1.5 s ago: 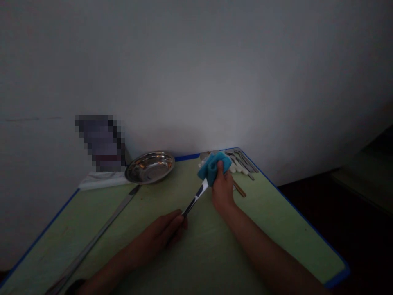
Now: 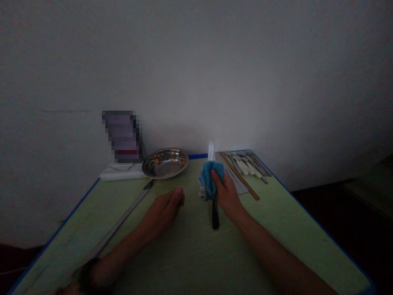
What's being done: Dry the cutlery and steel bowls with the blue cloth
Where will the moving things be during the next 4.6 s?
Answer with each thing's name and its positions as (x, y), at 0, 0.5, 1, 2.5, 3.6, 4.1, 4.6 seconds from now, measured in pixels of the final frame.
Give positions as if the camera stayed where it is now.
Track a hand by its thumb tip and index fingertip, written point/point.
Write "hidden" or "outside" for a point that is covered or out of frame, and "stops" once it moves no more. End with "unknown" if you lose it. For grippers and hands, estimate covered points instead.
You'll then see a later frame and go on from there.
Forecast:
blue cloth: (211, 179) (200, 205) (214, 199) (214, 175) (206, 186) (227, 172) (237, 165)
steel table knife: (213, 185) (173, 180) (169, 173) (217, 173) (205, 193) (216, 196) (221, 194)
left hand: (185, 189)/(184, 208) (158, 166)/(160, 176) (138, 155)/(137, 168) (194, 196)/(195, 207) (199, 224)/(187, 244) (206, 234)/(198, 250) (208, 221)/(208, 229)
right hand: (210, 172)/(206, 183) (194, 200)/(196, 209) (209, 194)/(210, 203) (218, 167)/(211, 171) (210, 179)/(205, 192) (231, 164)/(224, 172) (241, 160)/(233, 169)

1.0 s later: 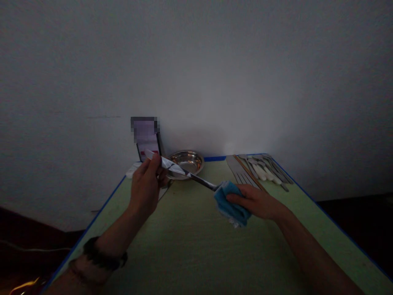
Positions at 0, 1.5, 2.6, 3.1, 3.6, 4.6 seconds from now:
blue cloth: (232, 203) (232, 179) (224, 189) (244, 176) (256, 169) hidden
steel table knife: (189, 175) (235, 176) (223, 196) (234, 200) (239, 198) (231, 184)
left hand: (162, 156)/(161, 168) (213, 199)/(213, 209) (217, 227)/(205, 245) (225, 238)/(216, 253) (226, 225)/(225, 233) (223, 209)/(225, 223)
right hand: (228, 197)/(228, 207) (236, 171)/(228, 175) (228, 182)/(222, 195) (249, 168)/(241, 176) (260, 164)/(251, 173) unknown

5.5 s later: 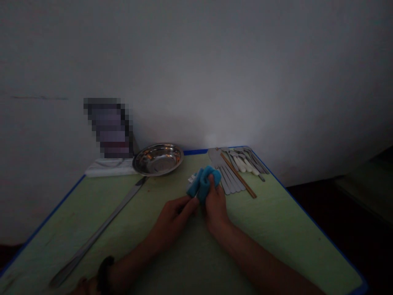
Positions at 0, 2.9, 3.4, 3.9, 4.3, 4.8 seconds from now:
blue cloth: (203, 183) (257, 149) (251, 158) (249, 160) stops
steel table knife: (204, 184) (224, 190) (217, 165) (222, 167) stops
left hand: (198, 199)/(193, 217) (214, 218)/(208, 229) (222, 177)/(215, 188) (225, 177)/(219, 189) (222, 177)/(213, 181) (220, 177)/(212, 160)
right hand: (210, 175)/(202, 183) (258, 145)/(249, 149) (251, 158)/(246, 165) (249, 159)/(245, 167) stops

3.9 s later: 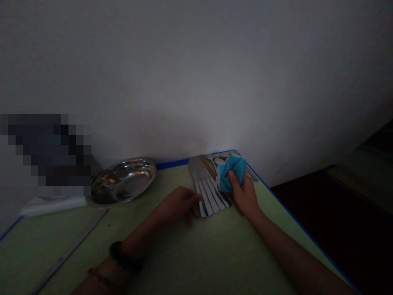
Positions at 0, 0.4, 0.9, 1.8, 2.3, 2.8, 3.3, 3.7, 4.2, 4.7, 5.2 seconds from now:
left hand: (205, 197)/(198, 214) (202, 198)/(193, 201) (201, 196)/(192, 174) (211, 188)/(211, 171) (214, 190)/(211, 170) (214, 189)/(206, 169) (213, 187)/(205, 169) (215, 187)/(208, 167) (215, 188)/(211, 170) (214, 189)/(212, 170) (219, 199)/(215, 173)
right hand: (231, 173)/(228, 182) (230, 173)/(227, 182) (228, 174)/(226, 180) (233, 169)/(228, 175) (236, 168)/(229, 170) (236, 168)/(228, 171) stops

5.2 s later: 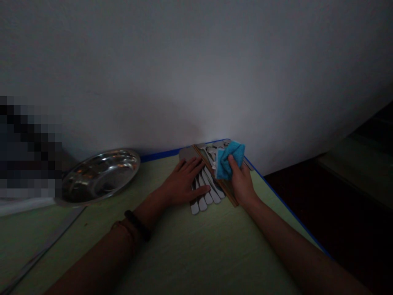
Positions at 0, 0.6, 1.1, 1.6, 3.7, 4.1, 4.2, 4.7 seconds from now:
blue cloth: (229, 160) (229, 160) (230, 161) (230, 160) (134, 216) (138, 213) (143, 208) (161, 188)
steel table knife: (52, 241) (52, 241) (52, 241) (52, 241) outside (56, 289) (69, 285) (96, 271)
left hand: (210, 190)/(207, 163) (207, 205)/(207, 166) (203, 213)/(210, 167) (218, 199)/(204, 162) (7, 289)/(5, 279) outside/(72, 274) outside/(76, 272) (95, 268)/(90, 280)
right hand: (230, 156)/(222, 163) (230, 156)/(223, 162) (230, 156)/(223, 164) (230, 156)/(223, 160) (124, 215)/(138, 219) (132, 211)/(140, 217) (140, 205)/(143, 212) (172, 184)/(167, 179)

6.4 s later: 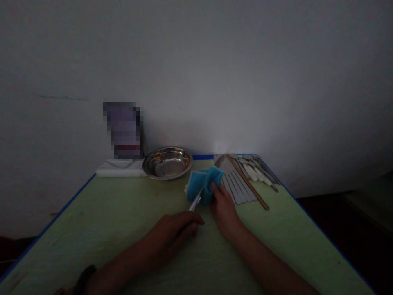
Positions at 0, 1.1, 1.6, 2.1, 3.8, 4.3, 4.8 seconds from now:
blue cloth: (204, 185) (225, 183) (232, 181) (227, 181) (221, 189) (229, 186) hidden
steel table knife: (192, 207) (212, 205) (221, 200) (217, 203) (215, 200) stops
left hand: (195, 225)/(202, 227) (195, 243)/(200, 248) (192, 234)/(203, 212) (198, 249)/(203, 249) (196, 241)/(202, 250) (194, 240)/(198, 253) (189, 242)/(194, 250)
right hand: (212, 183)/(209, 179) (229, 175)/(223, 174) (234, 174)/(232, 174) (231, 179)/(231, 173) (234, 177)/(224, 188) (237, 175)/(230, 187) unknown

